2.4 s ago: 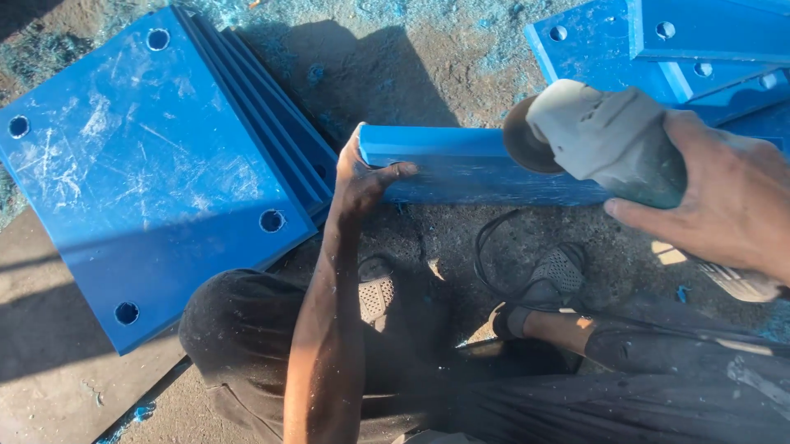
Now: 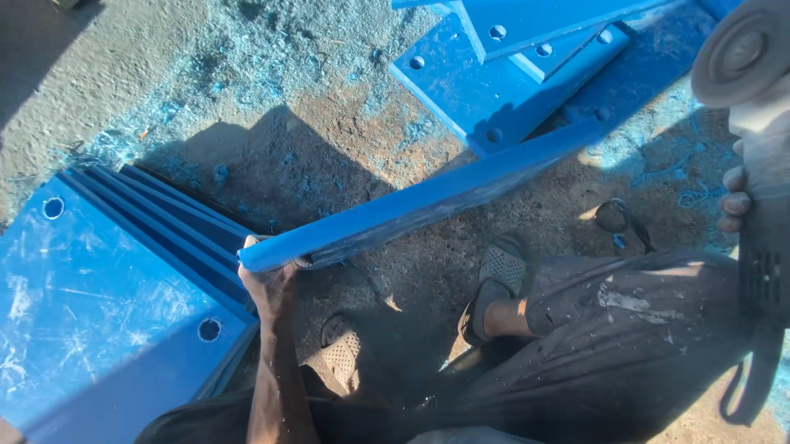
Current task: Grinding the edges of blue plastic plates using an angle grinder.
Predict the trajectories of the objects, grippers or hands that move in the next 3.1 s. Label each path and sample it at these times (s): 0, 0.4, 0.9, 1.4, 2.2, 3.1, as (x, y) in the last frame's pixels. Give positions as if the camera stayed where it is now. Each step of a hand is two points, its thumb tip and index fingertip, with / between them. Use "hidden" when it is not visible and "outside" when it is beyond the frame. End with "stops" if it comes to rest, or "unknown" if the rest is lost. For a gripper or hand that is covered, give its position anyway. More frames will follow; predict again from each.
angle grinder: hidden (721, 209) (707, 177) (732, 201) (411, 219) (711, 40)
blue plastic plate with holes: (432, 201) (417, 206) (384, 214) (465, 162) (466, 137) (435, 174)
left hand: (307, 249)/(281, 248) (411, 195)/(331, 179) (516, 154)/(465, 107) (388, 239)/(343, 220) (362, 238)/(332, 216) (353, 244)/(330, 238)

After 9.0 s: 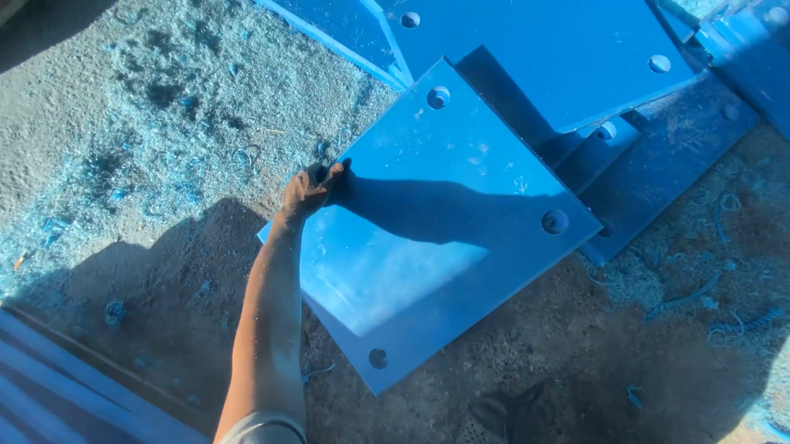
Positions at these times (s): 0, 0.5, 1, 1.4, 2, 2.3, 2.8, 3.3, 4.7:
angle grinder: hidden hidden (763, 407) outside outside outside outside outside (577, 370)
blue plastic plate with holes: (432, 228) (381, 253) (387, 346) (387, 414) (388, 422) (332, 441) outside (387, 421) (417, 414)
left hand: (340, 170)/(325, 169) (302, 202)/(289, 208) (316, 379)/(278, 344) outside outside outside outside outside outside

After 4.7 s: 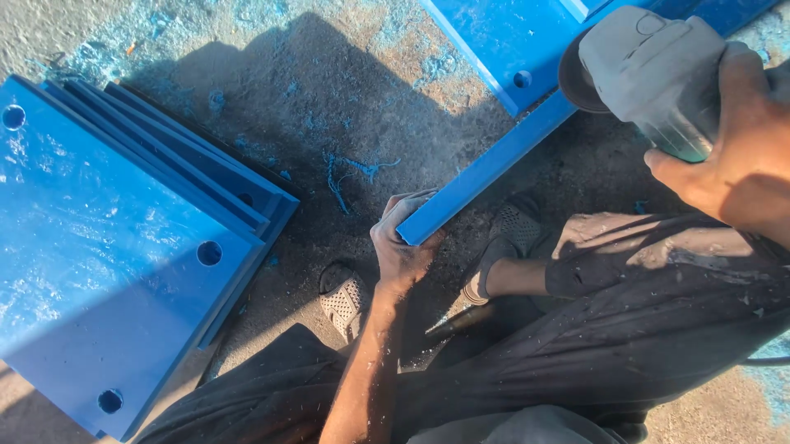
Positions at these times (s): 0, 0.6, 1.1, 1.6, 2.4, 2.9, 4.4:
angle grinder: (667, 92) (555, 167) (521, 222) (566, 182) (684, 64) (632, 118) outside
blue plastic plate with holes: (537, 130) (563, 94) (547, 119) (552, 108) (535, 131) (499, 149) (534, 124)
left hand: (440, 228)/(435, 198) (444, 244)/(434, 201) (450, 245)/(436, 212) (448, 243)/(435, 210) (453, 240)/(440, 204) (447, 235)/(435, 202) (451, 251)/(439, 216)
right hand: (646, 171)/(696, 109) (579, 226)/(605, 128) (560, 266)/(581, 159) (582, 243)/(603, 150) (678, 131)/(738, 51) (643, 174)/(677, 93) (740, 20)/outside

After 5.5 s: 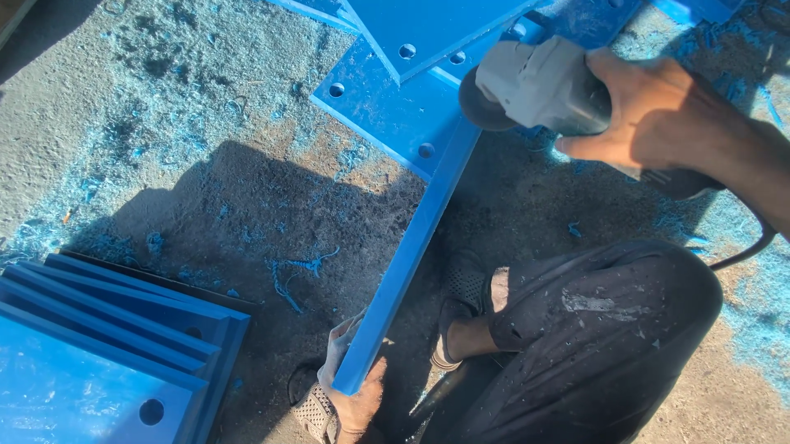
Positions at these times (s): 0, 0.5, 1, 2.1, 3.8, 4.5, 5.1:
angle grinder: (568, 96) (659, 29) (442, 235) hidden (667, 156) (715, 128) (645, 37)
blue plastic plate with holes: (426, 216) (432, 206) (416, 317) (439, 216) (388, 208) (387, 261) (407, 254)
left hand: (384, 352)/(361, 323) (380, 351)/(362, 322) (397, 347)/(379, 317) (383, 351)/(362, 321) (491, 67)/(481, 55) (320, 344)/(289, 328) (346, 348)/(324, 336)
right hand: (573, 151)/(604, 63) (640, 71)/(662, 33) (496, 296)/(449, 192) unknown

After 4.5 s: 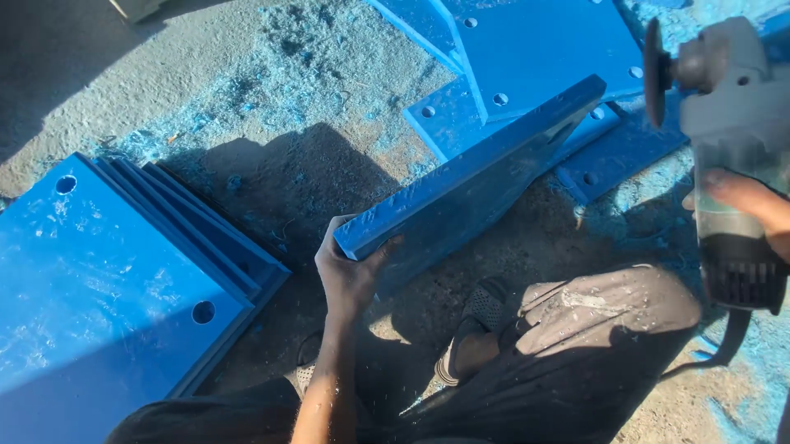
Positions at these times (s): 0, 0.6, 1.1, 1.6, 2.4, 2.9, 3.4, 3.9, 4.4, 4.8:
angle grinder: (731, 154) (689, 79) (679, 114) (733, 64) (648, 130) (655, 123) (588, 150) (604, 145) (638, 137) (710, 113)
blue plastic plate with holes: (469, 185) (482, 189) (480, 196) (485, 185) (474, 202) (475, 199) (460, 205) (461, 205) (473, 200) (479, 193)
left hand: (399, 237)/(376, 222) (410, 255)/(397, 239) (408, 256)/(393, 247) (408, 257)/(392, 251) (410, 263)/(393, 248) stops
right hand: (703, 179)/(698, 172) (666, 130)/(735, 59) (669, 159)/(738, 94) (694, 118)/(767, 41) (640, 189)/(701, 110) (641, 179)/(708, 100) (597, 207)/(645, 114) (605, 203)/(654, 120) (630, 199)/(689, 114) (678, 166)/(738, 96)

